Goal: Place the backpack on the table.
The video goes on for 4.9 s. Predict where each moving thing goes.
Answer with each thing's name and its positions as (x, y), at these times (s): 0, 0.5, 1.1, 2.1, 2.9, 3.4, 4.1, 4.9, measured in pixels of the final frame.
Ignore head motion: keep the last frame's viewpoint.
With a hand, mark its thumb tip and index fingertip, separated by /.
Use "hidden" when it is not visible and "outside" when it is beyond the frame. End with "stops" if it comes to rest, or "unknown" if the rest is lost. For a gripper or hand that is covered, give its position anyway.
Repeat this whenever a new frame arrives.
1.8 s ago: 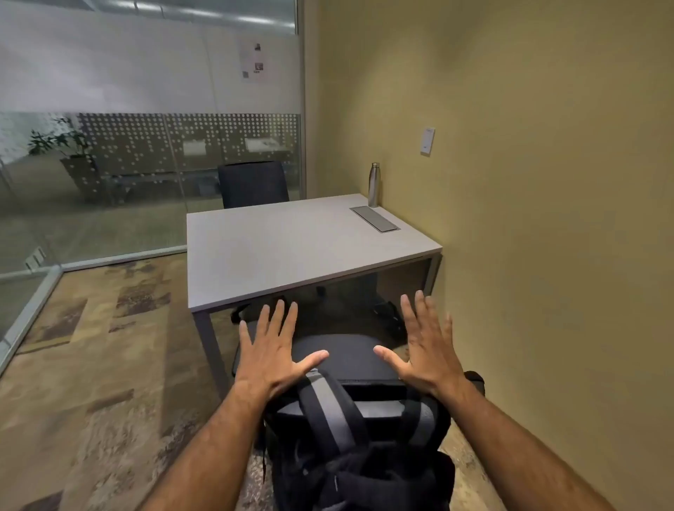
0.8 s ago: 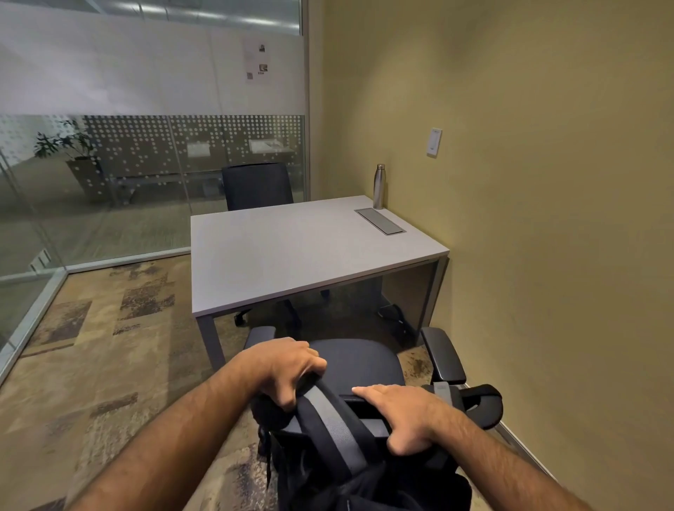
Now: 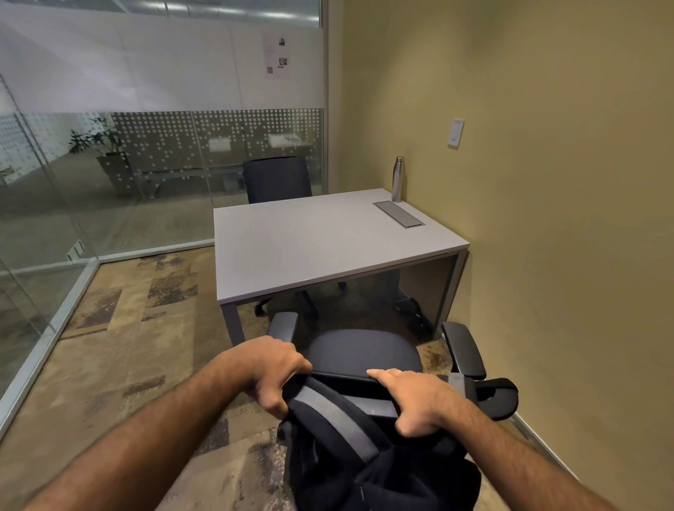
black backpack with gray stripes: (379, 472) (398, 486) (477, 497) (618, 409) (648, 288) (596, 263) (524, 206) (470, 178)
left hand: (286, 410)/(294, 385) (305, 464)/(323, 417) (416, 458)/(455, 436) (641, 314)/(606, 298) (654, 216)/(644, 226) (593, 172)/(597, 181) (488, 160)/(477, 175) (452, 135)/(440, 147)
right hand: (398, 426)/(368, 369) (416, 363)/(454, 336) (489, 383)/(504, 391) (605, 300)/(629, 310) (651, 223)/(653, 225) (631, 266)/(619, 251) (540, 191)/(546, 177) (483, 147)/(486, 148)

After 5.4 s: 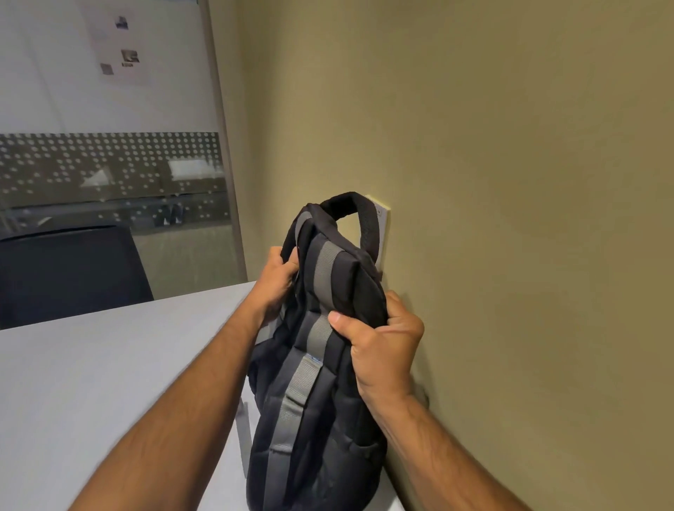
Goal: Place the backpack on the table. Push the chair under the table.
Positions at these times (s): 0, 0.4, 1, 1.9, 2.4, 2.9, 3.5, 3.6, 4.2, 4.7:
black backpack with gray stripes: (318, 369) (318, 380) (323, 389) stops
left hand: (302, 249)/(299, 255) (306, 280)/(301, 281) (306, 295)/(296, 280) outside unknown
right hand: (331, 317)/(348, 305) (325, 337)/(338, 325) (335, 348)/(399, 303) outside unknown

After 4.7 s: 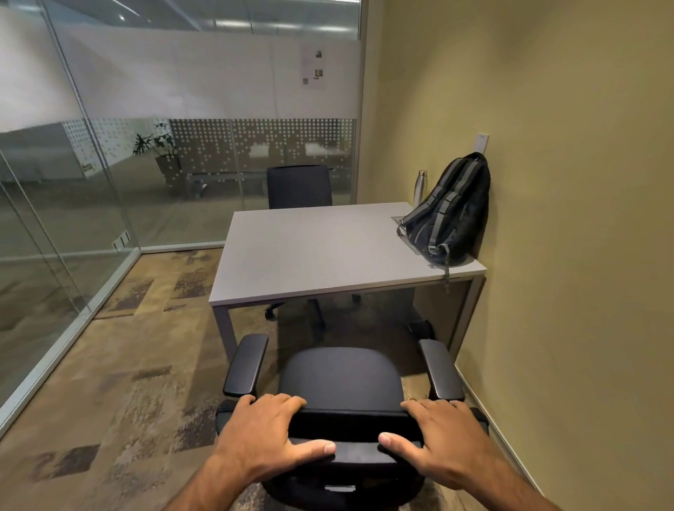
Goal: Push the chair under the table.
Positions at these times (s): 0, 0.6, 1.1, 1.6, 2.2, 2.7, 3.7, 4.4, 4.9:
black office chair with armrests: (343, 413) (350, 382) (351, 360) (344, 343) (342, 335) (340, 333) (342, 333) (339, 339) (339, 339)
left hand: (334, 443)/(307, 399) (365, 378)/(333, 355) (383, 337)/(348, 327) (368, 308)/(338, 305) (369, 291)/(341, 292) (363, 290)/(336, 288) (362, 291)/(336, 289) (394, 267)/(366, 245) (408, 266)/(389, 245)
right hand: (384, 431)/(398, 405) (400, 371)/(411, 361) (408, 329)/(410, 318) (391, 301)/(395, 294) (391, 284)/(393, 282) (386, 287)/(389, 285) (386, 285)/(390, 287) (402, 259)/(412, 237) (413, 261)/(429, 245)

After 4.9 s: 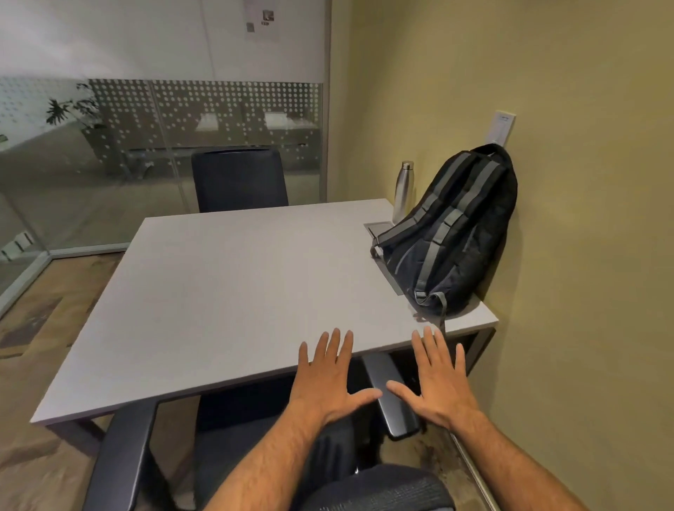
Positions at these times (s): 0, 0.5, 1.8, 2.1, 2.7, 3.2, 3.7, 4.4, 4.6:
black office chair with armrests: (269, 448) (269, 448) (287, 454) (285, 454) (287, 446) (287, 446) (287, 446) (287, 446) (281, 445)
left hand: (382, 390)/(348, 331) (385, 380)/(349, 354) (365, 383)/(372, 398) (362, 382)/(368, 395) (380, 360)/(356, 360) (318, 347)/(282, 320) (164, 382)/(127, 351) (125, 424)/(102, 429) (124, 414)/(124, 432)
right hand: (391, 379)/(421, 329) (391, 371)/(416, 345) (382, 385)/(376, 399) (380, 383)/(375, 395) (379, 363)/(389, 350) (322, 340)/(344, 305) (164, 386)/(200, 334) (127, 419)/(166, 409) (135, 417)/(157, 426)

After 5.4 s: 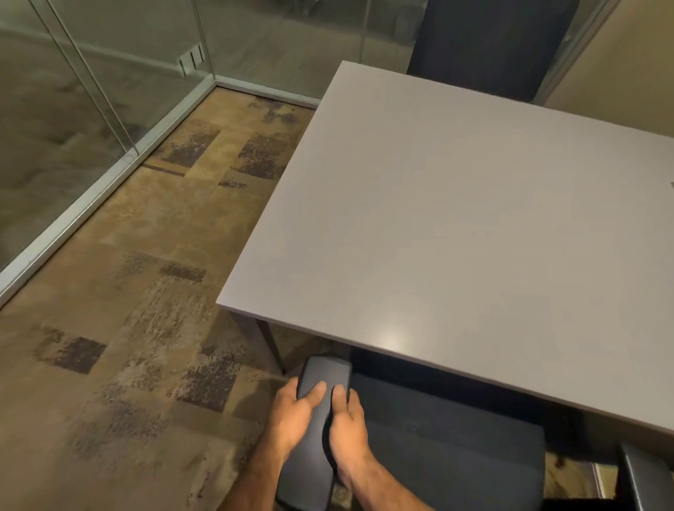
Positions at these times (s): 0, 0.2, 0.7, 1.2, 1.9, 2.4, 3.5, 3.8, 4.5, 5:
black office chair with armrests: (442, 455) (441, 455) (444, 454) (450, 459) (450, 459) (450, 459) outside (538, 509) outside outside
left hand: (322, 387)/(321, 384) (320, 390)/(320, 386) (328, 383)/(318, 379) (409, 379)/(355, 318) unknown
right hand: (339, 387)/(328, 391) (338, 391)/(328, 392) (334, 378)/(340, 385) (406, 394)/(444, 340) outside unknown

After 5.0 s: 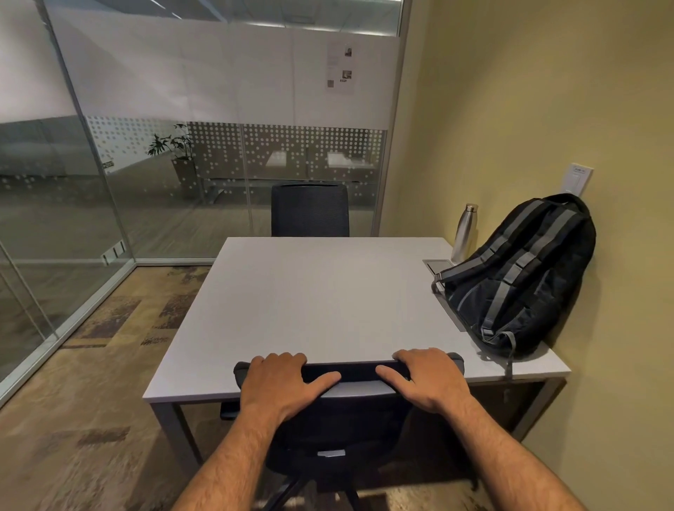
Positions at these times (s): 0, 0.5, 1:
black office chair with armrests: (341, 406) (337, 392) (343, 394)
left hand: (341, 374)/(305, 373) (340, 362)/(306, 364) (339, 362)/(310, 333)
right hand: (377, 367)/(393, 358) (374, 353)/(392, 354) (386, 346)/(391, 329)

